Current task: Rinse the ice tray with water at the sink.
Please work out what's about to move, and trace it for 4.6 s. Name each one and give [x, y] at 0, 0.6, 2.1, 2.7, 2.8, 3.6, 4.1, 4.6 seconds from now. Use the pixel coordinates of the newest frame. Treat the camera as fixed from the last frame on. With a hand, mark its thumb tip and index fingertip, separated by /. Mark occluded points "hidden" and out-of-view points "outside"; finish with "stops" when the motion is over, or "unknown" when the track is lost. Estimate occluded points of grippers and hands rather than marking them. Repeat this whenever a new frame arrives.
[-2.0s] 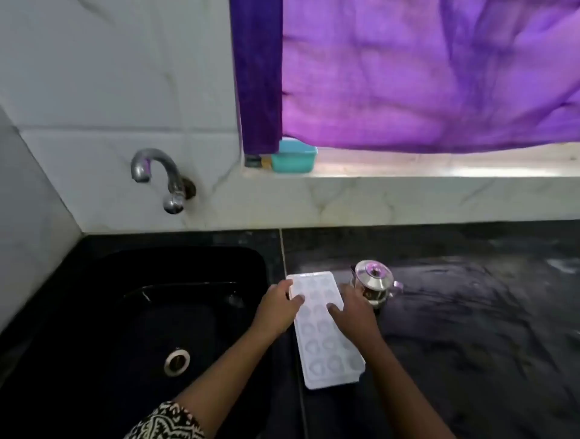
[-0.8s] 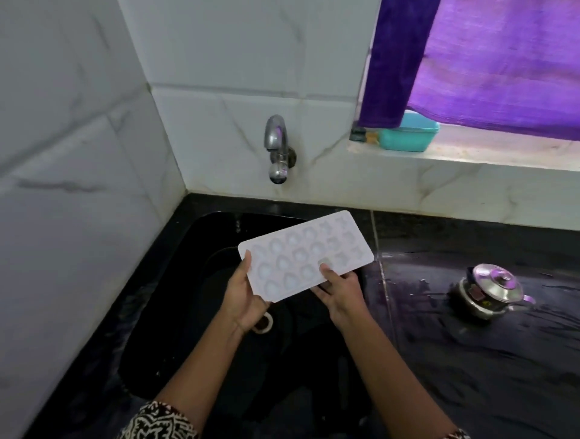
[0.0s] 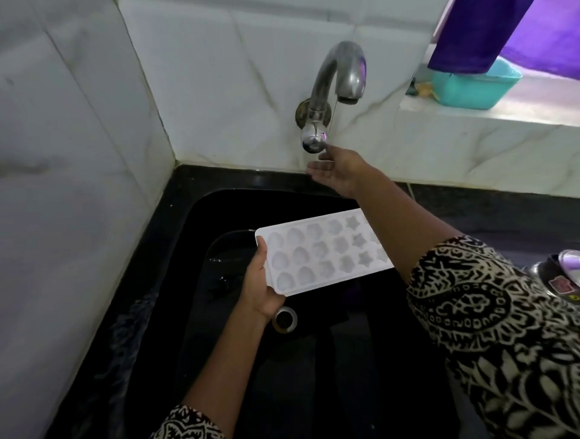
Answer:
white ice tray: [324, 251] [342, 273] [356, 242] [348, 245] [341, 243] [346, 240] [335, 238] [335, 245]
left hand: [265, 234]/[299, 234] [288, 241]/[315, 247] [298, 225]/[327, 231] [294, 228]/[307, 223] [287, 227]/[300, 220] [290, 231]/[302, 222] [274, 229]/[289, 219] [269, 230]/[287, 222]
right hand: [324, 143]/[315, 157] [310, 124]/[310, 137] [300, 235]/[302, 231] [295, 239]/[294, 232] [293, 242]/[290, 236] [300, 239]/[297, 231] [293, 241]/[284, 232] [303, 236]/[301, 228]

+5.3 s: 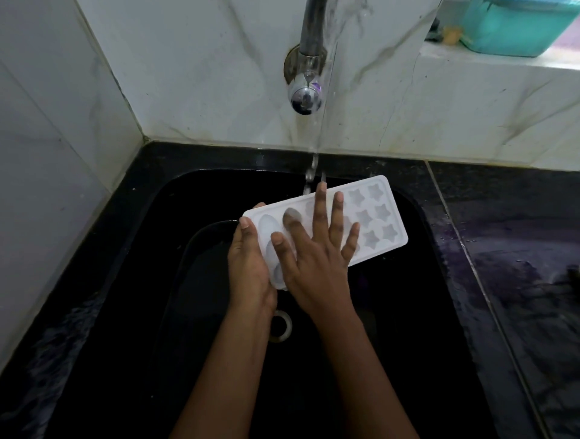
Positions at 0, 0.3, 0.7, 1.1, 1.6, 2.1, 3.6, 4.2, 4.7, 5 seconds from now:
white ice tray: [325, 232] [327, 231] [320, 230] [319, 234] [306, 225] [311, 232] [306, 235] [290, 238] [290, 243] [288, 243]
left hand: [243, 216]/[264, 208] [244, 216]/[267, 209] [237, 216]/[260, 209] [238, 216]/[261, 209] [217, 212]/[239, 207] [222, 212]/[242, 209] [216, 214]/[238, 213] [196, 208]/[217, 210] [201, 211]/[221, 213] [200, 212]/[220, 212]
right hand: [278, 230]/[281, 213] [275, 232]/[282, 211] [279, 230]/[276, 214] [286, 228]/[279, 218] [309, 213]/[301, 202] [283, 222]/[289, 206] [284, 224]/[286, 209] [298, 217]/[300, 207] [297, 222]/[300, 214] [296, 223]/[300, 213]

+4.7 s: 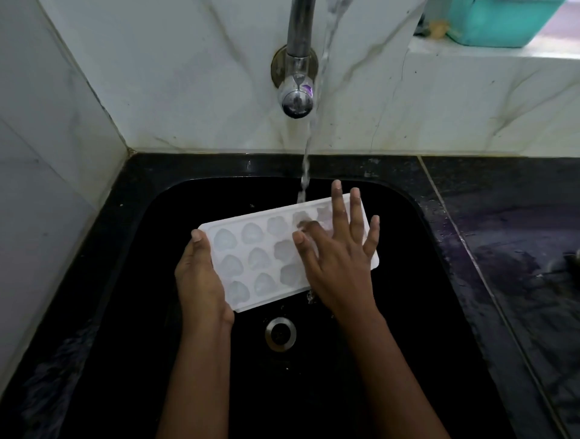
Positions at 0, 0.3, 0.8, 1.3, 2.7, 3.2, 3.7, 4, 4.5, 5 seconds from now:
white ice tray: [290, 251] [288, 251] [288, 249] [295, 249] [261, 255] [264, 258] [254, 258] [245, 252] [256, 267] [247, 267]
left hand: [195, 226]/[217, 225] [194, 226]/[215, 224] [193, 225]/[215, 224] [199, 222]/[218, 219] [160, 226]/[182, 226] [162, 227]/[183, 227] [151, 227]/[174, 227] [136, 231]/[162, 231] [158, 243]/[201, 236] [151, 242]/[188, 228]
right hand: [296, 230]/[298, 220] [296, 231]/[298, 219] [287, 235]/[291, 213] [290, 234]/[298, 210] [284, 237]/[294, 215] [291, 234]/[299, 217] [284, 236]/[288, 217] [282, 235]/[284, 213] [300, 237]/[314, 214] [292, 238]/[303, 213]

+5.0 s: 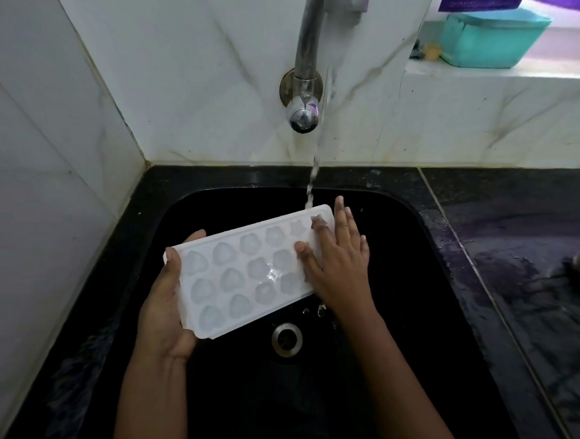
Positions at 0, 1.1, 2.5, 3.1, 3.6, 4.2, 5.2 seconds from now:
white ice tray: [257, 270] [249, 274] [332, 255] [354, 228] [344, 219] [365, 215] [356, 204]
left hand: [170, 245]/[204, 233] [156, 252]/[193, 240] [258, 242]/[275, 237] [287, 221]/[303, 213] [276, 217]/[294, 209] [289, 206]/[307, 204] [282, 197]/[301, 194]
right hand: [299, 243]/[309, 221] [289, 245]/[301, 226] [371, 233]/[407, 208] [301, 240]/[301, 235] [295, 236]/[288, 231] [309, 226]/[305, 221] [299, 220]/[295, 204]

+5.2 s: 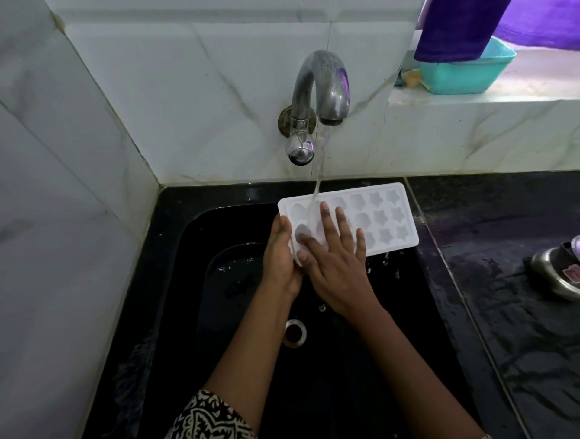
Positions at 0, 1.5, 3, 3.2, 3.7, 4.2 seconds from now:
white ice tray: [348, 223] [335, 233] [334, 229] [331, 227] [324, 227] [319, 226]
left hand: [285, 220]/[301, 214] [264, 225]/[279, 218] [265, 228]/[277, 221] [261, 225]/[276, 217] [255, 226]/[268, 217] [241, 220]/[275, 219]
right hand: [301, 246]/[297, 228] [300, 252]/[302, 238] [296, 261]/[302, 232] [304, 252]/[305, 228] [338, 257]/[343, 238] [316, 257]/[305, 229]

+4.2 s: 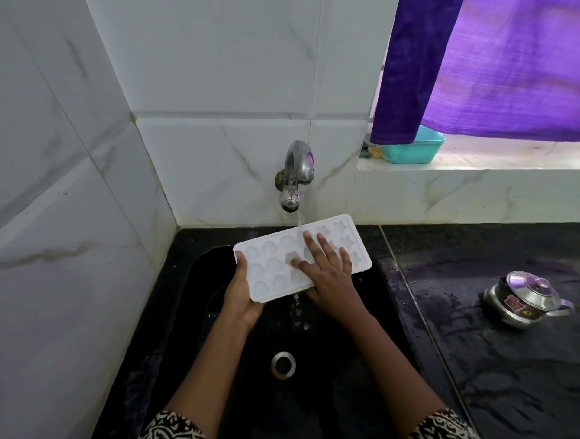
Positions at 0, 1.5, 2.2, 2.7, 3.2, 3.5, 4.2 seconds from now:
white ice tray: [303, 258] [299, 255] [304, 259] [297, 258] [282, 263] [285, 263] [279, 263]
left hand: [242, 250]/[269, 253] [238, 245]/[279, 243] [244, 250]/[284, 248] [236, 247]/[275, 246] [220, 260]/[253, 252] [222, 260]/[257, 254] [219, 258]/[250, 253]
right hand: [300, 282]/[291, 260] [295, 266]/[297, 255] [294, 264]/[299, 259] [280, 280]/[288, 256] [308, 297]/[319, 262] [285, 272]/[292, 257] [283, 271]/[289, 257]

